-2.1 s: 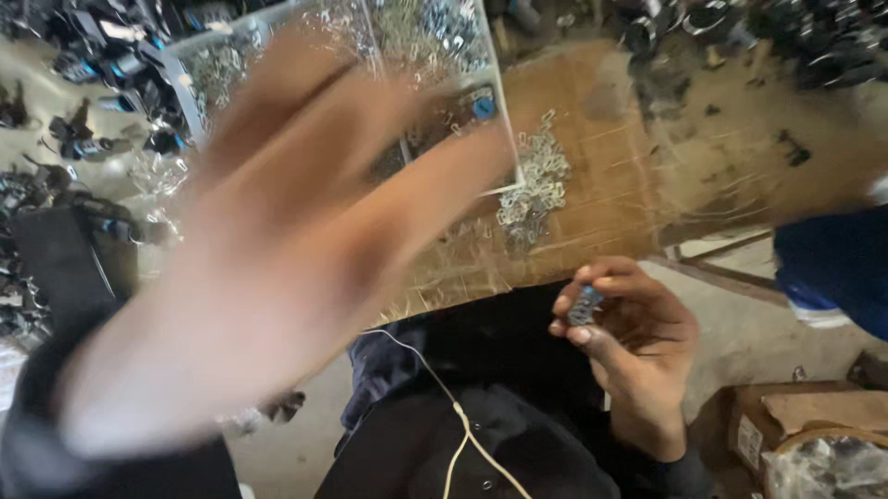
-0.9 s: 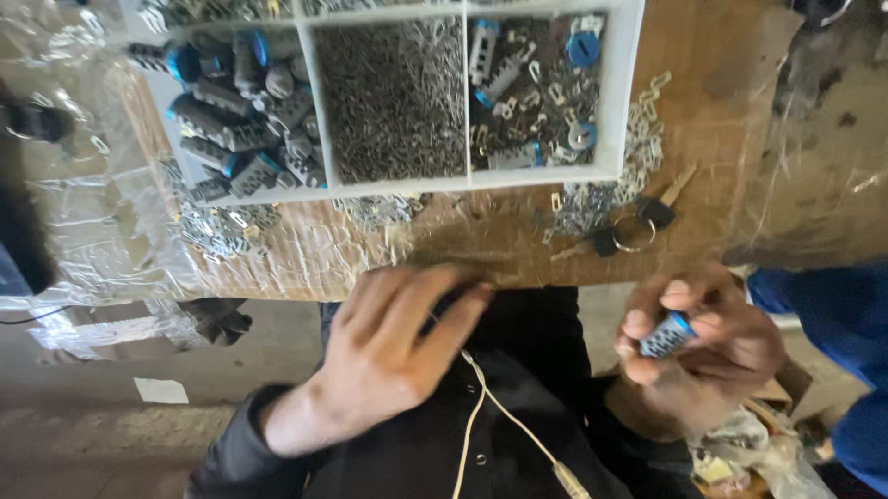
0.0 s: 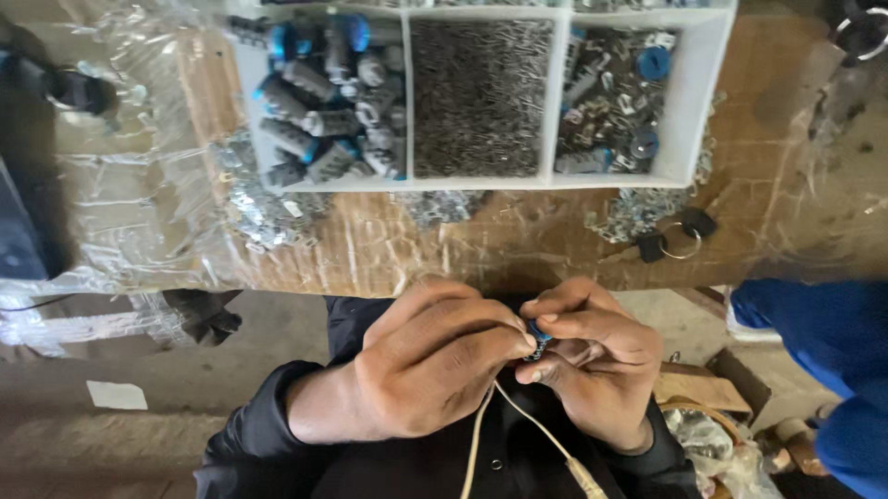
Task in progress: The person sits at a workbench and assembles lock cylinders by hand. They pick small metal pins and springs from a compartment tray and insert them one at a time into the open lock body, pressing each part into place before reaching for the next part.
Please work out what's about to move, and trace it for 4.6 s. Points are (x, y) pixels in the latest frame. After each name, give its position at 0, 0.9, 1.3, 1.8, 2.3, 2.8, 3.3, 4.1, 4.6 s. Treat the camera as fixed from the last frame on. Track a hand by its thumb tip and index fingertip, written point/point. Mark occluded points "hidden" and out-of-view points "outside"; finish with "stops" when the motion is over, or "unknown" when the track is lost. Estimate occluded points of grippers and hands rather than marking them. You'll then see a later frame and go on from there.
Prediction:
grey lock cylinder with blue cap: (536, 341) (495, 332) (499, 340) (480, 347) (497, 334) (523, 352) (510, 333) (454, 348) (520, 348)
left hand: (506, 342)/(515, 332) (371, 283)/(330, 226) (407, 284)/(329, 201) (373, 305)/(363, 251) (339, 310)/(347, 302) (500, 365)/(520, 358) (430, 314)/(438, 286) (413, 340)/(405, 325) (430, 331)/(454, 300)
right hand: (531, 358)/(542, 319) (492, 360)/(499, 309) (497, 362)/(502, 314) (479, 370)/(482, 326) (494, 356)/(502, 304) (511, 370)/(510, 335) (509, 354)/(514, 307) (460, 377)/(452, 336) (524, 371)/(528, 320)

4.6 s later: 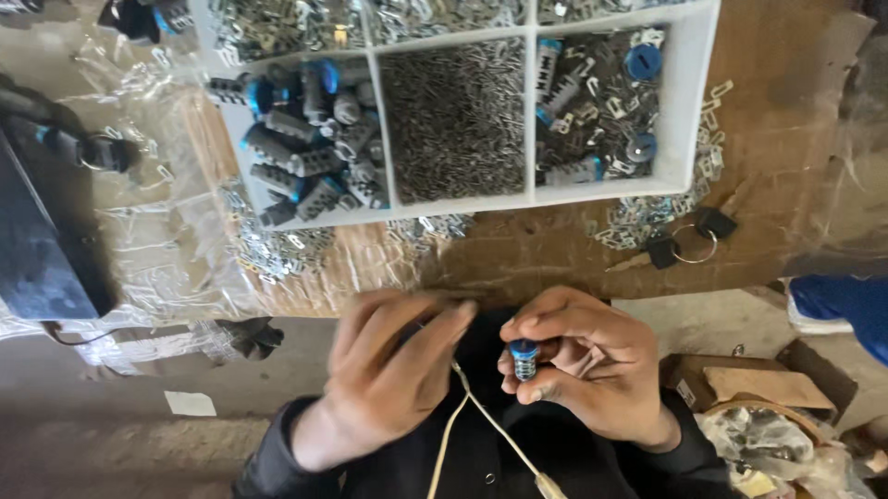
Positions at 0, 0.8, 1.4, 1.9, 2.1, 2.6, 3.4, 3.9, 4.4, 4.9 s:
grey lock cylinder with blue cap: (524, 359) (587, 375) (598, 358) (551, 373) (541, 360) (652, 365) (599, 355) (527, 342) (589, 400) (725, 325)
pair of black-headed keys on a ring: (691, 240) (691, 240) (691, 240) (691, 240) (691, 240) (691, 240) (691, 240) (691, 240) (691, 240) (645, 378)
left hand: (435, 344)/(452, 314) (560, 375)/(567, 342) (595, 371)/(622, 368) (534, 389)/(544, 383) (507, 391)/(525, 377) (585, 313)/(606, 262) (503, 355)/(520, 345) (500, 383)/(513, 370) (599, 415)/(637, 363) (600, 376)/(607, 310)
right hand: (530, 382)/(531, 330) (589, 409)/(593, 365) (593, 387)/(607, 341) (555, 408)/(559, 351) (538, 401)/(541, 348) (647, 410)/(668, 354) (588, 383)/(614, 335) (528, 368)/(531, 319) (601, 426)/(609, 370) (730, 348)/(732, 319)

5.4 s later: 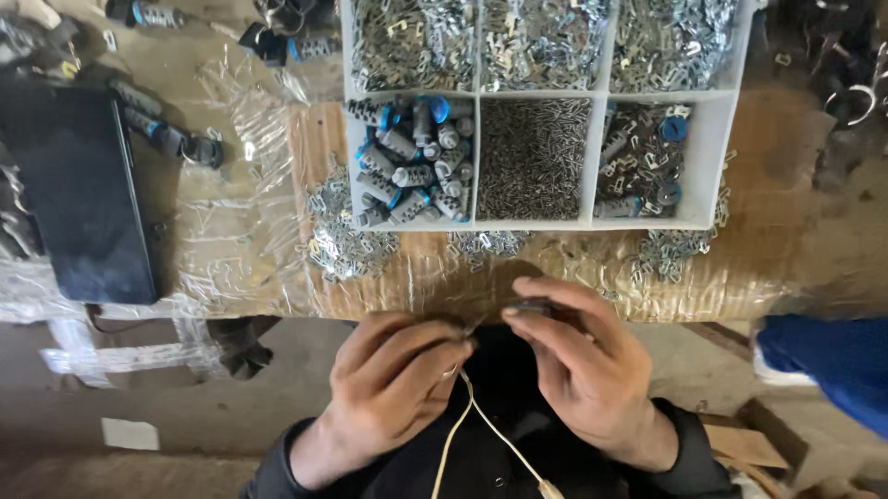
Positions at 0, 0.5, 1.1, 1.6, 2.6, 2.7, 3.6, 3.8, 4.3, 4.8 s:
grey lock cylinder with blue cap: (530, 306) (526, 300) (515, 300) (513, 300) (554, 286) (572, 286) hidden hidden hidden hidden
pair of black-headed keys on a ring: (452, 363) (484, 355) (494, 341) (479, 350) (444, 370) (427, 376) hidden hidden hidden hidden
grey lock cylinder with blue cap: (615, 144) (615, 144) (615, 144) (615, 144) (615, 144) (615, 144) (615, 144) (615, 144) (623, 139) (632, 134)
left hand: (450, 364)/(446, 350) (477, 350)/(484, 334) (504, 325)/(506, 311) (501, 345)/(524, 309) (466, 353)/(474, 337) (449, 355)/(452, 337) (603, 371)/(594, 308) outside/(567, 418) (429, 182)/(436, 150) (541, 160)/(531, 141)
right hand: (527, 327)/(519, 313) (528, 316)/(522, 297) (531, 311)/(529, 290) (537, 319)/(533, 298) (565, 290)/(567, 271) (586, 284)/(586, 268) (559, 341)/(589, 329) (608, 292)/(638, 262) (626, 167)/(617, 143) (640, 141)/(634, 104)

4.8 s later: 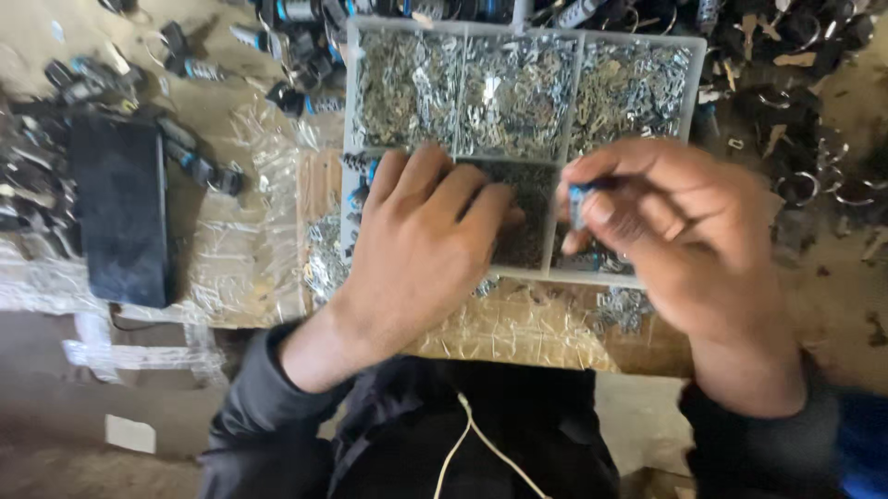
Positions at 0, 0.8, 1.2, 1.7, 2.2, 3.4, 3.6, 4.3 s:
grey lock cylinder with blue cap: (580, 202) (578, 204) (573, 210) (570, 221) (561, 227) (576, 203) (575, 203) (568, 218)
left hand: (502, 217)/(494, 200) (516, 226)/(511, 201) (506, 221)/(518, 191) (544, 227)/(539, 207) (535, 226)/(529, 198) (523, 218)/(533, 195) (524, 220)/(524, 199) (547, 225)/(542, 206)
right hand: (584, 209)/(578, 178) (562, 223)/(576, 158) (580, 238)/(586, 184) (570, 236)/(580, 196) (564, 237)/(576, 205) (570, 224)/(593, 175) (570, 225)/(592, 172) (572, 227)/(586, 191)

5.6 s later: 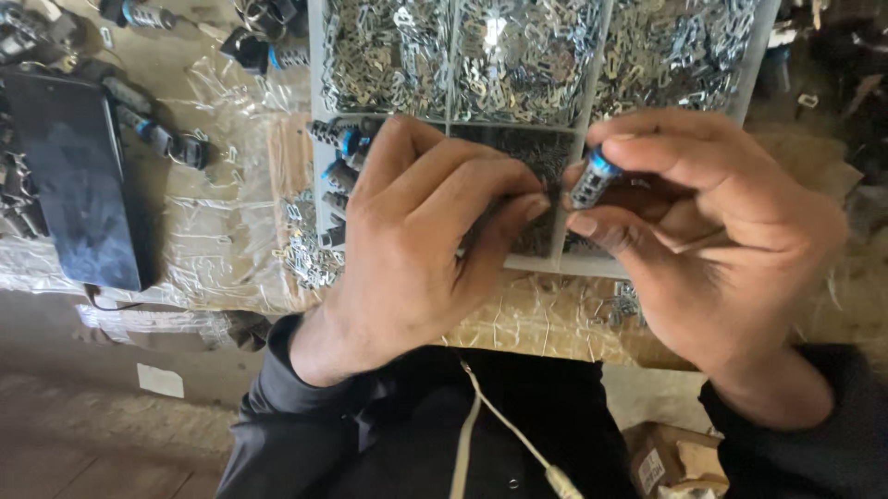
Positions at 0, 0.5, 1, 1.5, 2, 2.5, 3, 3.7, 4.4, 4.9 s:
grey lock cylinder with blue cap: (592, 180) (584, 210) (583, 188) (582, 210) (602, 180) (587, 216) (603, 180) (549, 266) (655, 428) (637, 392)
left hand: (527, 204)/(521, 191) (566, 226)/(546, 204) (534, 199)/(520, 178) (540, 226)/(531, 198) (521, 183)/(525, 165) (550, 213)/(521, 179) (529, 200)/(526, 173) (520, 246)/(509, 227) outside/(878, 157) (735, 364)/(732, 363)
right hand: (590, 201)/(614, 146) (571, 230)/(598, 190) (584, 212)/(610, 158) (575, 227)/(604, 186) (592, 209)/(628, 146) (581, 225)/(618, 190) (591, 203)/(627, 153) (557, 261)/(573, 235) (634, 442)/(685, 427) (611, 410)/(657, 391)

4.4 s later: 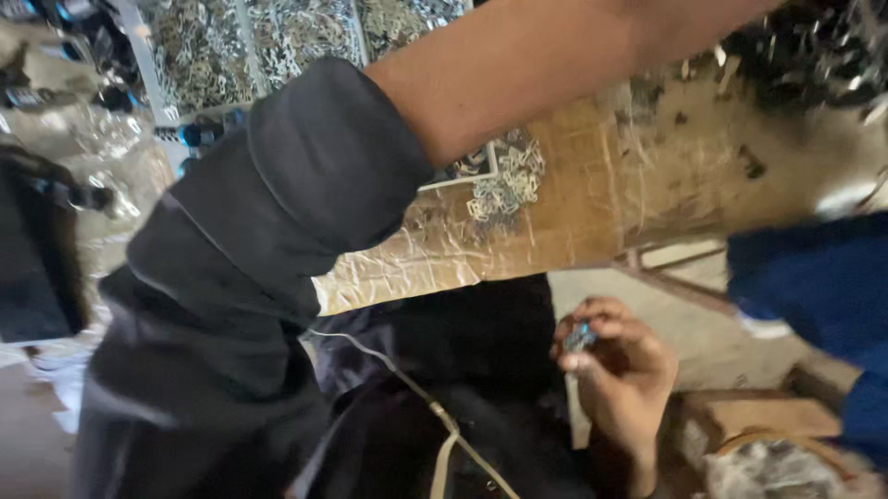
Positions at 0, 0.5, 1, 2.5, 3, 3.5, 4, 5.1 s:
grey lock cylinder with blue cap: (577, 338) (532, 299) (663, 271) (439, 321) (394, 331) (408, 339) (439, 328) (470, 335)
pair of black-headed keys on a ring: hidden hidden (562, 231) (531, 234) stops
left hand: (649, 46)/(643, 44) (471, 181)/(480, 186) (511, 273)/(528, 238) (395, 348)/(391, 327) (304, 307)/(266, 257) (315, 322)/(300, 280) (409, 329)/(400, 308) (395, 338)/(398, 327)
right hand: (566, 359)/(599, 327) (519, 325)/(545, 290) (616, 281)/(670, 251) (445, 350)/(446, 307) (399, 355)/(393, 305) (410, 359)/(406, 318) (440, 349)/(440, 310) (474, 352)/(472, 310)

